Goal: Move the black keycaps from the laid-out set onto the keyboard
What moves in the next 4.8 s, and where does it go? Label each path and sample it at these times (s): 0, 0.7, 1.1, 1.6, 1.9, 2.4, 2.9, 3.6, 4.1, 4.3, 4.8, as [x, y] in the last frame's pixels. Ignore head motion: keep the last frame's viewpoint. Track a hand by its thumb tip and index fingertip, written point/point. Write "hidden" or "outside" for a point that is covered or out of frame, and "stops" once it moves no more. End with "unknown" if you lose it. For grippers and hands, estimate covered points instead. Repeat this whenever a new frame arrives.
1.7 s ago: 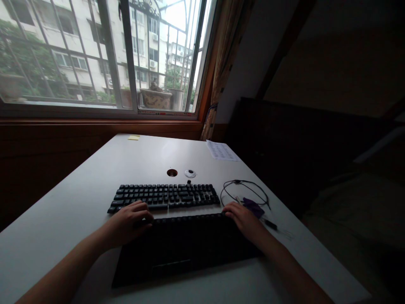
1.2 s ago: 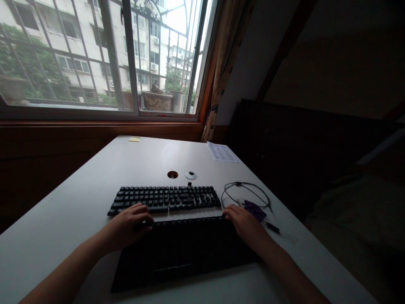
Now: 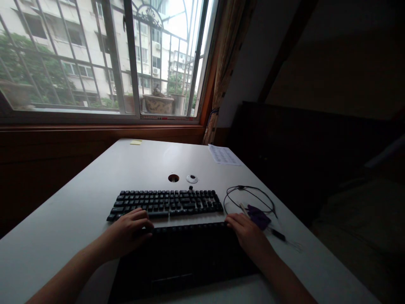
right hand: [232, 224]/[224, 222] [232, 225]/[224, 222] [232, 225]/[226, 223] [228, 221]/[228, 225] [227, 221]/[226, 224] [230, 221]/[227, 214] [231, 220]/[229, 211] stops

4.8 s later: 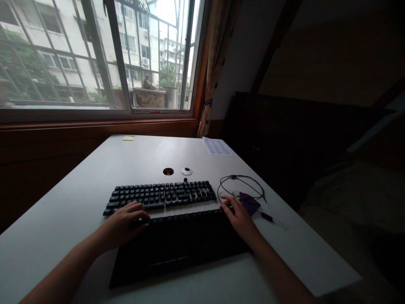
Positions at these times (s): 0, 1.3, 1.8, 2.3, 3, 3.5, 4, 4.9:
black keycap: [185, 180] [186, 179] [191, 178] [204, 199] [225, 208] stops
right hand: [224, 206]/[221, 199] [182, 176]/[183, 173] [190, 182]/[190, 176] [204, 203]/[203, 195] [228, 211]/[225, 208] [227, 212]/[224, 210] [228, 209]/[225, 201] [225, 206]/[226, 208]

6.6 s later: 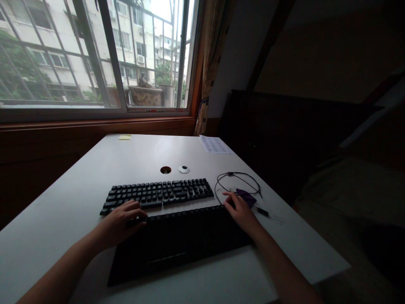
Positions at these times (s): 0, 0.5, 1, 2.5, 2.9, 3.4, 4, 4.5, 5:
right hand: [225, 203]/[223, 195] [225, 203]/[222, 196] [225, 203]/[223, 195] [225, 204]/[223, 193] [225, 209]/[219, 208] [227, 207]/[222, 211] [227, 208]/[219, 209] [228, 207]/[220, 207] [222, 214]/[213, 210]

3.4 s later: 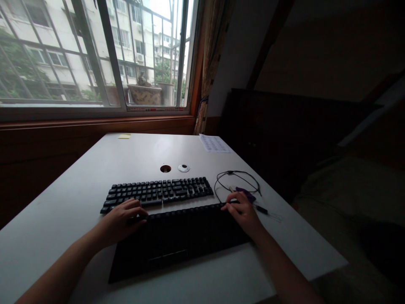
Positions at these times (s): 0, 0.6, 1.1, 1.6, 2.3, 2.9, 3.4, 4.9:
black keycap: [115, 185] [115, 185] [115, 185] [115, 185] [115, 185] [115, 185] hidden [99, 190]
left hand: [143, 219]/[146, 218] [143, 218]/[146, 218] [143, 219]/[146, 218] [143, 219]/[146, 218] [143, 219]/[146, 218] [144, 219]/[147, 219] [127, 201]/[130, 199] [95, 191]/[97, 189]
right hand: [227, 205]/[221, 209] [226, 206]/[219, 207] [227, 205]/[219, 205] [222, 211]/[212, 208] stops

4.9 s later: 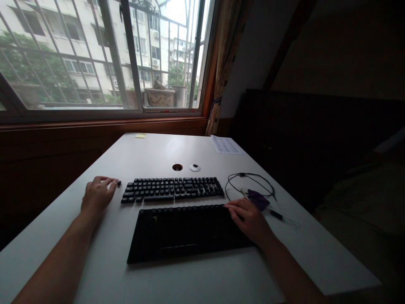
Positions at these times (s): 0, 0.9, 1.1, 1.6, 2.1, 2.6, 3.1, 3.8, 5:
black keycap: [119, 182] [121, 183] [121, 183] [123, 183] [124, 183] [128, 179] [139, 203] [130, 217] [137, 218]
left hand: [116, 182]/[117, 181] [119, 185]/[120, 184] [120, 185]/[120, 184] [121, 182]/[122, 182] [122, 183]/[121, 184] [128, 181]/[125, 180] [135, 207]/[138, 204] [127, 223]/[130, 218] [135, 222]/[137, 219]
right hand: [231, 210]/[225, 208] [232, 210]/[225, 208] [231, 210]/[224, 207] [231, 210]/[224, 207] [231, 210]/[224, 207] [230, 210]/[224, 207] [230, 211]/[223, 208] [230, 216]/[224, 207] [229, 218]/[222, 207]

